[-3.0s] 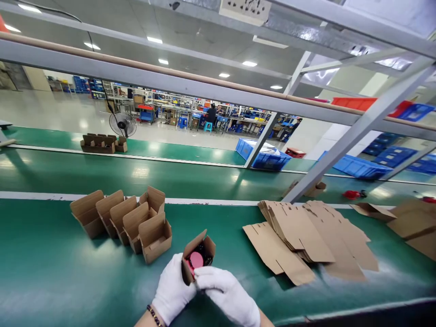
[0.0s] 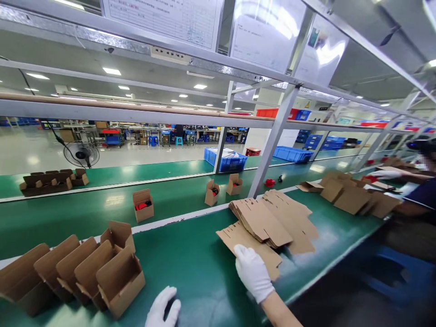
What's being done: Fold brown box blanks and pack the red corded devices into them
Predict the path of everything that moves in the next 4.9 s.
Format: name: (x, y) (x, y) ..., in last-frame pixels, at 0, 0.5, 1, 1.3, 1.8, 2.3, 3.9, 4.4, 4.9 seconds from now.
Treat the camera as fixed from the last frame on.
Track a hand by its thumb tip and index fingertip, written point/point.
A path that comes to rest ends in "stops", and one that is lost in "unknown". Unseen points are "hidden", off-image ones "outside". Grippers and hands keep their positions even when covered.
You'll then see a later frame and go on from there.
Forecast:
brown cardboard box blank: (247, 248) (202, 274) (209, 268) (202, 273) outside outside (157, 301) (149, 312) (130, 306)
brown cardboard box blank: hidden hidden (201, 283) (201, 283) (201, 283) (201, 283) (201, 283) (201, 283) (203, 270)
right hand: (241, 258)/(234, 253) (202, 265)/(202, 253) (206, 247)/(203, 244) (209, 297)/(196, 290) outside/(183, 325) outside/(174, 324) outside/(154, 292) (169, 279)/(162, 292) (190, 263)/(194, 236)

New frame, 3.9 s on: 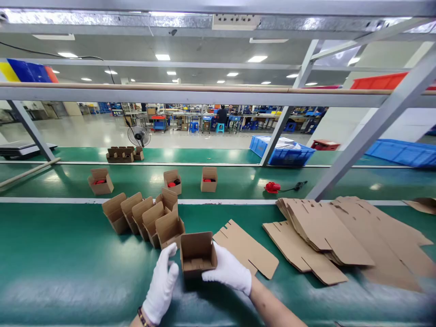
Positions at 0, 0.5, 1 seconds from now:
brown cardboard box blank: (198, 254) (190, 260) (176, 250)
left hand: (178, 259)/(178, 247) (179, 253)/(180, 250) (205, 277)/(206, 267)
right hand: (198, 280)/(194, 249) (207, 244)/(200, 252) (225, 240)/(231, 220)

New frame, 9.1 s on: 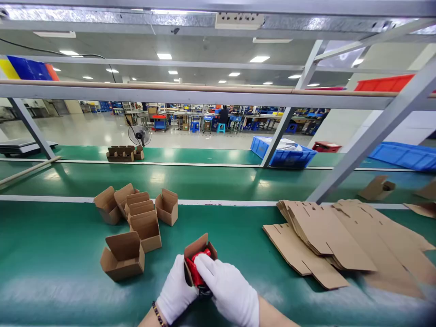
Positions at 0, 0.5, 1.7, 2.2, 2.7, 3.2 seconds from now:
red corded device: (198, 268) (197, 270) (197, 272) (197, 274) (201, 277) (196, 270)
left hand: (203, 276)/(195, 260) (203, 279)/(198, 263) (197, 286)/(187, 268) (195, 295)/(199, 297) unknown
right hand: (214, 280)/(195, 260) (217, 282)/(199, 264) (209, 301)/(207, 290) (202, 317)/(186, 291) (208, 309)/(203, 284) (201, 271)/(196, 252)

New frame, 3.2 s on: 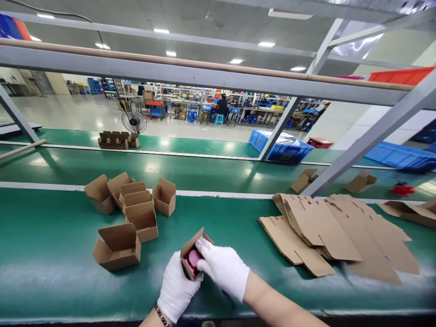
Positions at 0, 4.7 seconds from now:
brown cardboard box blank: (196, 253) (80, 167)
red corded device: (194, 260) (79, 167)
brown cardboard box blank: (295, 245) (197, 300)
left hand: (199, 270)/(191, 251) (188, 310)/(186, 276)
right hand: (199, 260)/(194, 242) (208, 308)/(207, 275)

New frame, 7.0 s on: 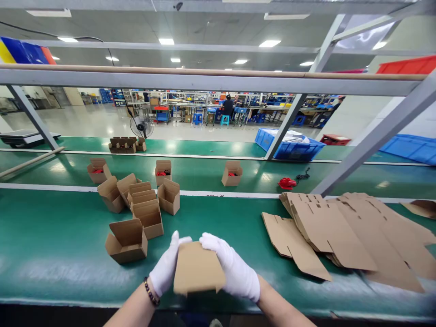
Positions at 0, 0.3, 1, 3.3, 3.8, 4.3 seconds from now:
brown cardboard box blank: (198, 268) (198, 261) (197, 253) (174, 217) stops
red corded device: (287, 183) (287, 183) (287, 183) (210, 230) (154, 236) (205, 298)
left hand: (179, 231)/(194, 245) (199, 281)/(191, 250) (182, 254)/(182, 240) unknown
right hand: (207, 273)/(201, 243) (210, 280)/(201, 250) (213, 244)/(209, 241) (217, 250)/(210, 234) (215, 312)/(214, 311) (205, 251)/(208, 254)

